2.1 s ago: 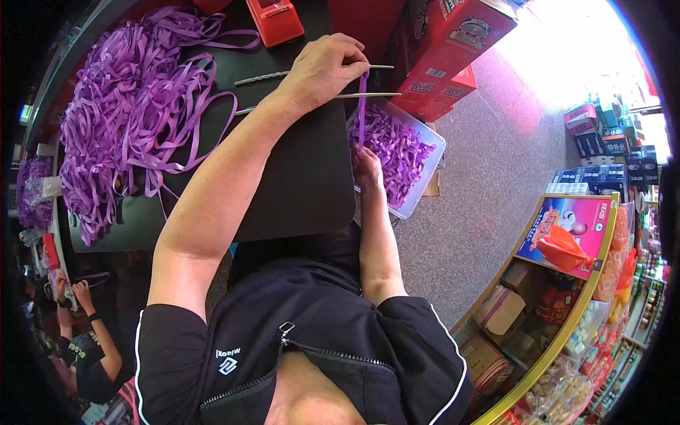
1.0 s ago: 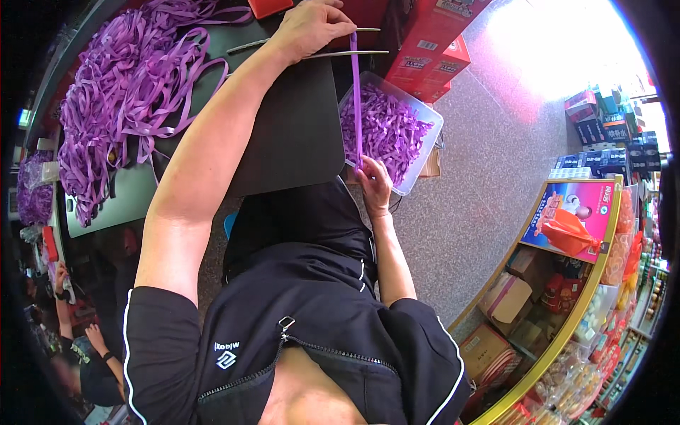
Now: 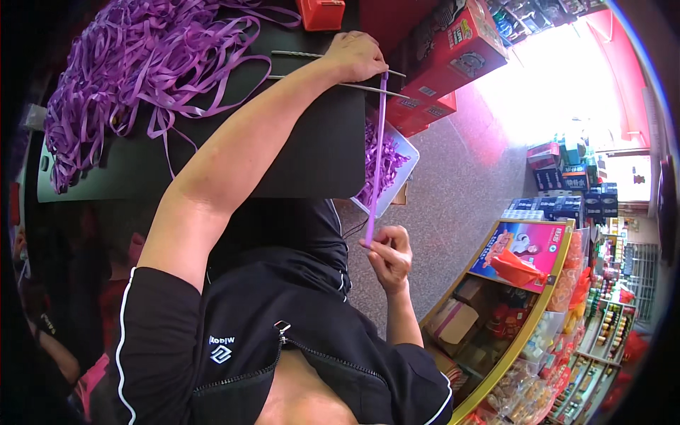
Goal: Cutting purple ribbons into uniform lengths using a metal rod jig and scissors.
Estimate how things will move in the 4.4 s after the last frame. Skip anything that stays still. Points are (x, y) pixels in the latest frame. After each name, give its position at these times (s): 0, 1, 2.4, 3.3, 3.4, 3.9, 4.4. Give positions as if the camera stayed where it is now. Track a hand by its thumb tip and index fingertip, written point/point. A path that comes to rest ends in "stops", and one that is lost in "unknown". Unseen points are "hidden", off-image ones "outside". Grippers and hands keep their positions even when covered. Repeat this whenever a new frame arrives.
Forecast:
purple ribbon strip: (379, 154) (429, 80) (384, 94) (388, 109) (389, 108) (397, 75) (390, 75)
right hand: (366, 251)/(365, 241) (544, 44)/(521, 35) (362, 129)/(357, 133) (415, 169)/(401, 154) (423, 163)/(403, 147) (422, 48)/(420, 31) (396, 40)/(391, 38)

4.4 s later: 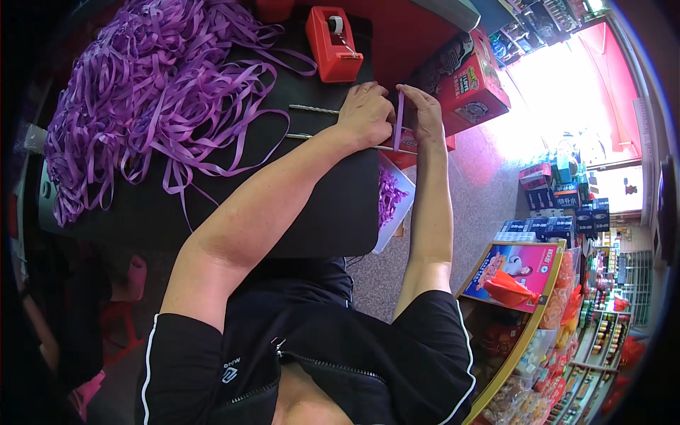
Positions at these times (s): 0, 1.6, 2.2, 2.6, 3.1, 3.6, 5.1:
purple ribbon strip: (398, 125) (394, 138) (395, 138) (396, 138) hidden hidden (393, 141)
left hand: (385, 126)/(389, 121) (382, 122)/(388, 118) (405, 121)/(396, 131) (395, 108)/(394, 117) (400, 110)/(419, 119) (401, 111)/(423, 120) (382, 96)/(418, 104)
right hand: (405, 89)/(400, 86) (392, 168)/(387, 160) (415, 142)/(399, 153) (428, 144)/(417, 147) (357, 33)/(356, 41) (370, 43)/(372, 55) (362, 58)/(359, 65)

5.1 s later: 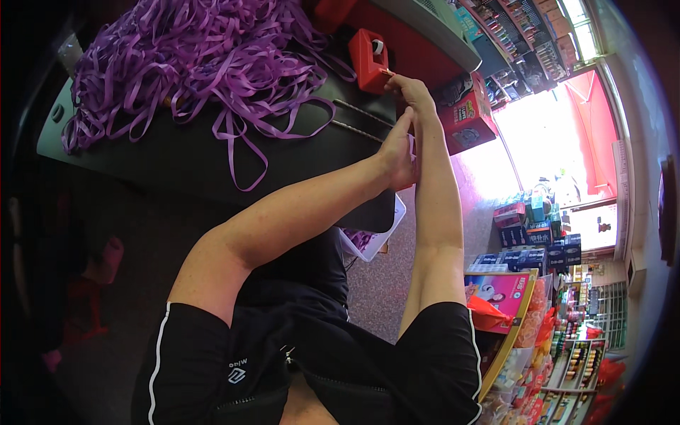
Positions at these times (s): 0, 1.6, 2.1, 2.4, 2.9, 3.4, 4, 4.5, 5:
purple ribbon strip: (412, 147) (412, 162) (411, 162) (411, 163) (412, 160) (412, 153) stops
left hand: (412, 109)/(434, 121) (428, 147)/(427, 142) (425, 148)/(426, 145) (426, 153)/(426, 150) (432, 155)/(430, 150) (425, 140)/(421, 135) unknown
right hand: (391, 81)/(387, 86) (444, 143)/(428, 139) (443, 146)/(428, 139) (433, 162)/(422, 164) (450, 140)/(432, 150) (436, 147)/(432, 147) (408, 144)/(404, 149) (406, 147)/(407, 148) (410, 141)/(413, 148)

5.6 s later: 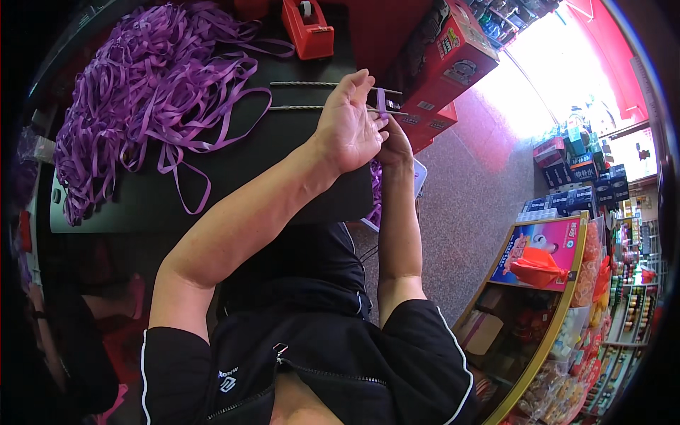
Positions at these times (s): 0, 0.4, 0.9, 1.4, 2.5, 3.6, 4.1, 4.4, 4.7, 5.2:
right hand: (386, 109)/(367, 103) (389, 107)/(375, 106) (402, 106)/(387, 105) (406, 97)/(396, 106) (381, 111)/(371, 110) (393, 94)/(396, 99) (395, 94)/(396, 98) (388, 96)/(388, 106) (385, 95)/(374, 102) (381, 82)/(375, 84)

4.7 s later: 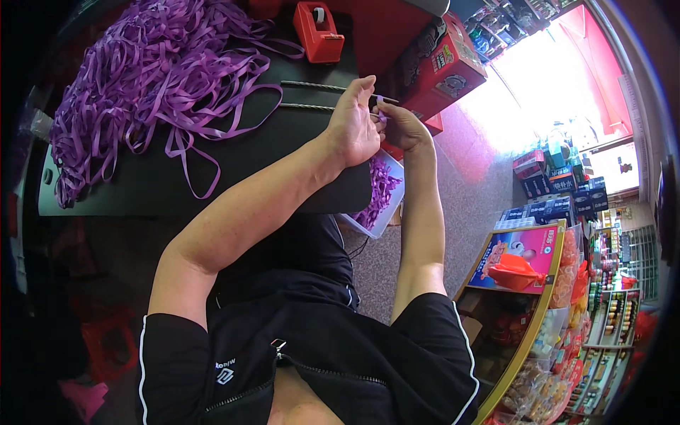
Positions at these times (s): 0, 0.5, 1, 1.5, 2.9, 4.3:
purple ribbon strip: (380, 109) (373, 111) (375, 117) (376, 115) (380, 116) (401, 123)
left hand: (371, 77)/(374, 89) (354, 144)/(357, 121) (346, 152)/(354, 113) stops
right hand: (380, 102)/(369, 107) (378, 90)/(371, 91) (380, 94)/(373, 96) (377, 118)/(372, 124) (384, 119)/(378, 126) (407, 107)/(402, 103)

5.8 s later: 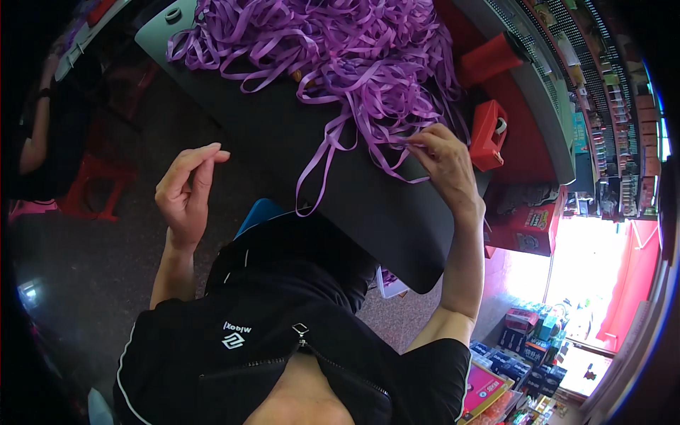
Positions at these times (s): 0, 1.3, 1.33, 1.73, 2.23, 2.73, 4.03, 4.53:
purple ribbon strip: (402, 145) (469, 278) (468, 281) (471, 288) (439, 257) (428, 236) (489, 259) (481, 225)
left hand: (210, 161)/(220, 149) (420, 210)/(450, 205) (427, 219)/(459, 217) (449, 273)/(469, 274) (417, 212)/(423, 210) (406, 183)/(418, 179) (479, 160)/(490, 152) (493, 212)/(492, 209)
right hand: (416, 149)/(414, 139) (542, 297)/(545, 280) (540, 294)/(542, 277) (572, 328)/(578, 310) (535, 298)/(536, 286) (505, 266)/(504, 255) (489, 266)/(494, 259) (482, 231)/(483, 230)

